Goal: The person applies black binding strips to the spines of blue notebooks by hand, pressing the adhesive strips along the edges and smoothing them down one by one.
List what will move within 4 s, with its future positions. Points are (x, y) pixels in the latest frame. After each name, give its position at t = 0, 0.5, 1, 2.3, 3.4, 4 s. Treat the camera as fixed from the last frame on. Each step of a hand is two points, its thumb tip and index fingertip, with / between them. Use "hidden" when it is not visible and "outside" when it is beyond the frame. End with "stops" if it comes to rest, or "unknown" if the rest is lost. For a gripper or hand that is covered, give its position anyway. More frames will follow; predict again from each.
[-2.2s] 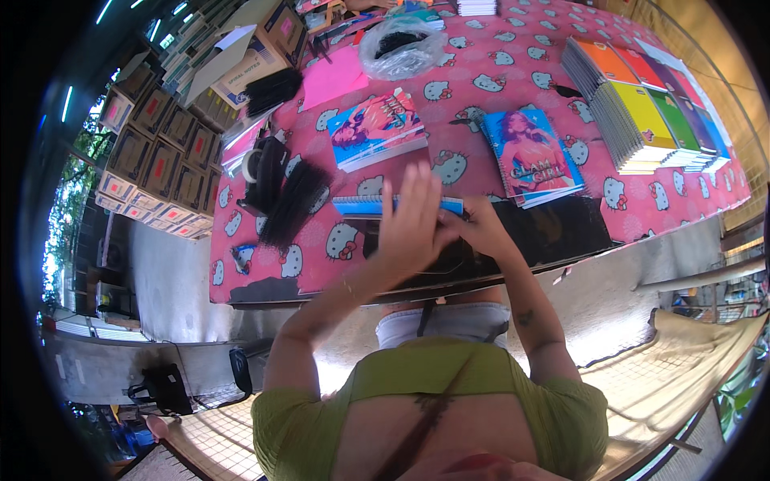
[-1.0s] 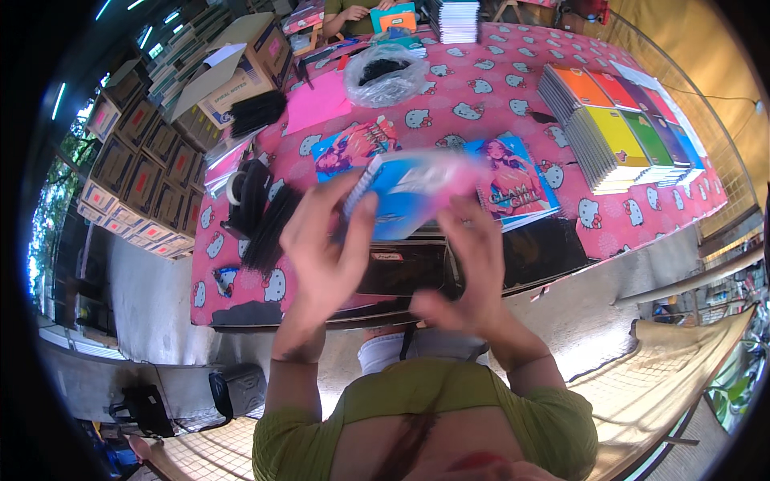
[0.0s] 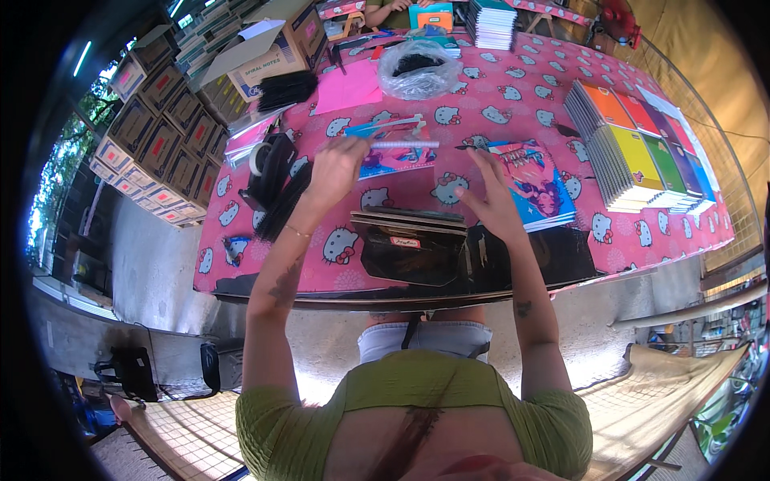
blue and pink Glam Girl notebook: (392, 156) (453, 205) (408, 222) (423, 216) stops
black spiral binding coil: hidden hidden hidden (329, 229) (341, 214) (361, 211)
black pouch with metal label: (409, 247) (409, 247) (408, 255) (420, 257) (428, 255) (428, 255)
left hand: (361, 156)/(371, 143) (403, 188)/(422, 173) (359, 225)/(349, 208) (353, 221)/(354, 217) (411, 252)/(379, 210) (378, 289)/(331, 217)
right hand: (457, 190)/(472, 149) (463, 230)/(464, 218) (438, 234)/(455, 204) (381, 213)/(383, 207) (403, 214)/(399, 206) (426, 223)/(416, 209)

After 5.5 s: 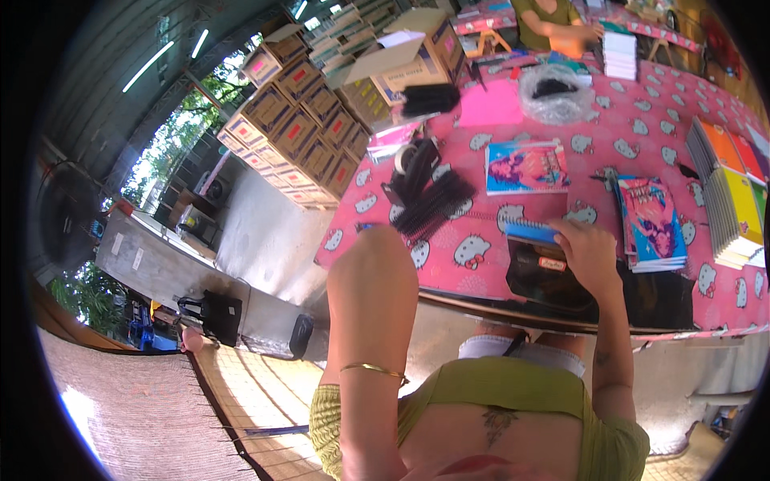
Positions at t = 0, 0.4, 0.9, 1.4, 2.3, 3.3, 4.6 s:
blue and pink Glam Girl notebook: (553, 237) (550, 237) (554, 237) (559, 236) (558, 238) (538, 238) (537, 232)
black spiral binding coil: (499, 220) (499, 220) (499, 220) (512, 218) (529, 223) (525, 225) (537, 229)
left hand: outside outside outside (540, 234)/(536, 203) (561, 271)/(553, 222) (565, 278)/(559, 226) (563, 248)/(562, 234)
right hand: (561, 236)/(556, 224) (560, 237)/(555, 225) (560, 238)/(557, 221) (569, 233)/(570, 229) (579, 248)/(579, 225) (566, 259)/(563, 246) (581, 245)/(589, 240)

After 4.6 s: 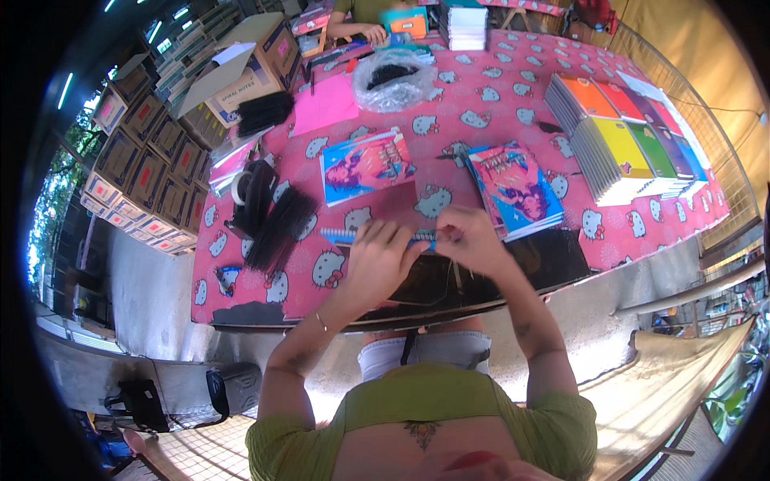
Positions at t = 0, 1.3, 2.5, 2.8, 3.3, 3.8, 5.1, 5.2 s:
blue and pink Glam Girl notebook: (385, 239) (508, 173) stops
blue and pink Glam Girl notebook: (367, 164) (362, 157) (419, 229) (406, 243) (404, 239) (400, 239) (413, 232) (413, 231)
black spiral binding coil: (385, 234) (477, 186) hidden hidden hidden hidden hidden hidden
left hand: (419, 247)/(413, 233) (329, 175)/(333, 164) (376, 211)/(392, 193) (397, 250)/(393, 215) (353, 246)/(348, 228) (303, 224)/(295, 224) (346, 245)/(342, 233) (346, 243)/(341, 231)
right hand: (438, 237)/(446, 230) (494, 222)/(497, 196) (449, 244)/(456, 218) (437, 253)/(451, 216) (439, 245)/(453, 218) (419, 239)/(425, 207) (366, 233)/(360, 226) (365, 234)/(361, 226)

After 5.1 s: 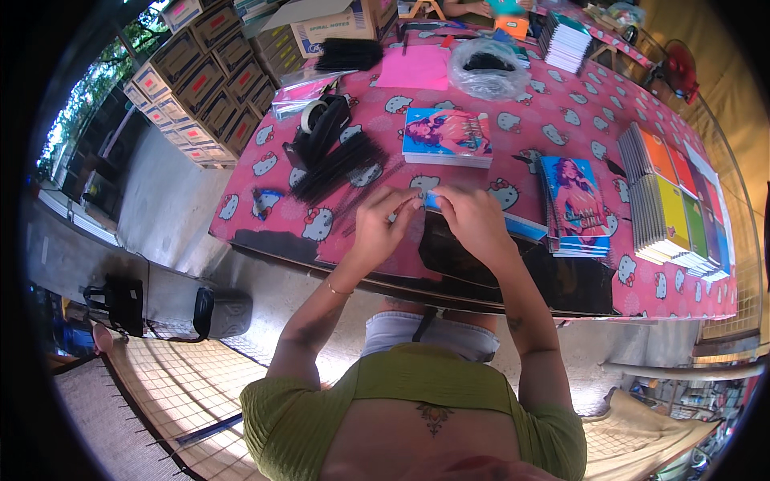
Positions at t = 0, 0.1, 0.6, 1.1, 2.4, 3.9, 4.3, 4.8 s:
blue and pink Glam Girl notebook: (485, 215) (485, 214) (487, 216) (484, 216) (472, 216) (462, 214) stops
black spiral binding coil: (373, 198) (374, 197) (382, 193) (386, 189) (418, 193) (460, 203) stops
left hand: (416, 205)/(417, 192) (417, 203)/(417, 190) (426, 201)/(429, 184) (439, 204)/(439, 182) (467, 234)/(459, 185) (491, 247)/(489, 192) (500, 273)/(501, 220) (506, 232)/(508, 212)
right hand: (440, 200)/(437, 192) (440, 201)/(438, 192) (443, 204)/(444, 197) (461, 209)/(459, 201) (489, 221)/(484, 205) (489, 234)/(488, 220) (488, 236)/(487, 221) (512, 236)/(511, 219)

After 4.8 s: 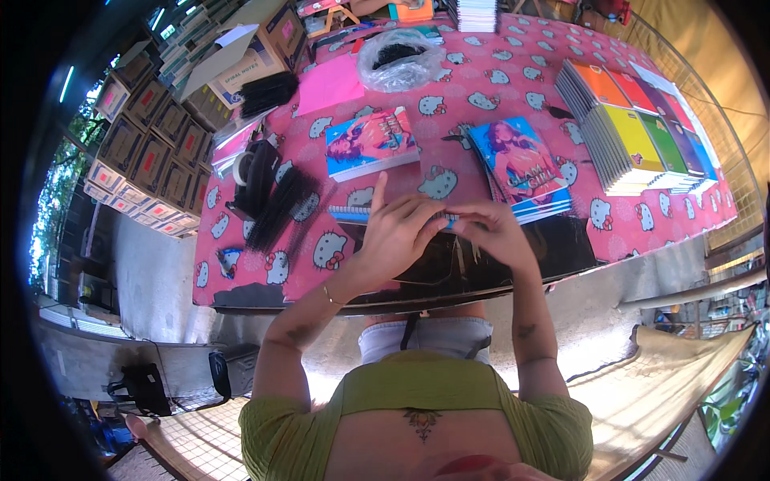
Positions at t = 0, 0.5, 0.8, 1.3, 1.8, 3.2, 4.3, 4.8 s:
blue and pink Glam Girl notebook: (392, 218) (412, 210) (528, 133) (520, 161) stops
blue and pink Glam Girl notebook: (371, 139) (371, 139) (371, 139) (403, 155) (428, 202) (432, 212) stops
black spiral binding coil: (390, 212) (409, 200) hidden hidden hidden hidden hidden hidden
black spiral binding coil: hidden hidden hidden hidden hidden (328, 227) (331, 213) (347, 210)
left hand: (442, 223)/(437, 202) (401, 211)/(404, 196) (396, 160)/(392, 137) (364, 142)/(374, 124) (400, 204)/(416, 184) (353, 218)/(355, 207) (379, 211)/(376, 196) (406, 230)/(368, 185)
right hand: (451, 224)/(445, 207) (447, 221)/(458, 195) (545, 161)/(569, 134) (471, 187)/(491, 146) (438, 227)/(443, 208) (383, 210)/(384, 203) (396, 209)/(396, 202) (410, 210)/(405, 202)

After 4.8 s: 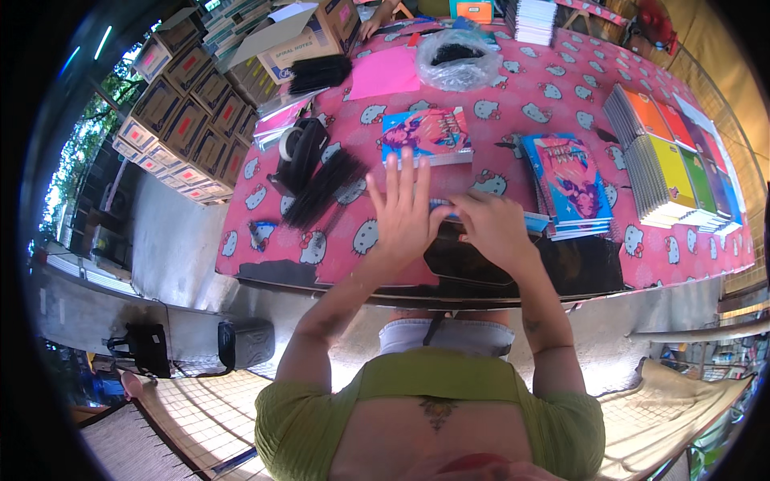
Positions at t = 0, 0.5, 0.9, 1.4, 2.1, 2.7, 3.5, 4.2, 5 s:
blue and pink Glam Girl notebook: (481, 214) (470, 215) (480, 218) (469, 218) (451, 214) (447, 211) (452, 213) (583, 159) (584, 173)
blue and pink Glam Girl notebook: (426, 133) (426, 133) (426, 133) (426, 133) (426, 133) (426, 133) (426, 133) (425, 133) (486, 205)
black spiral binding coil: (397, 201) (417, 201) (432, 207) (437, 204) (438, 203) (440, 202) (443, 205) hidden hidden
black pouch with metal label: (469, 253) (469, 253) (487, 256) (485, 254) (485, 254) (485, 254) (485, 254) hidden hidden
left hand: (452, 230)/(422, 179) (458, 238)/(439, 185) (467, 256)/(463, 205) (471, 262)/(465, 205) (473, 242)/(463, 191) (493, 265)/(487, 215) (481, 222)/(479, 207) (416, 163)/(421, 151) (451, 189)/(479, 171)
right hand: (463, 210)/(458, 202) (485, 219)/(475, 204) (504, 225)/(501, 197) (490, 225)/(491, 213) (475, 231)/(473, 223) (473, 232)/(472, 224) (498, 217)/(502, 212) (580, 214)/(582, 187) (497, 233)/(506, 218)

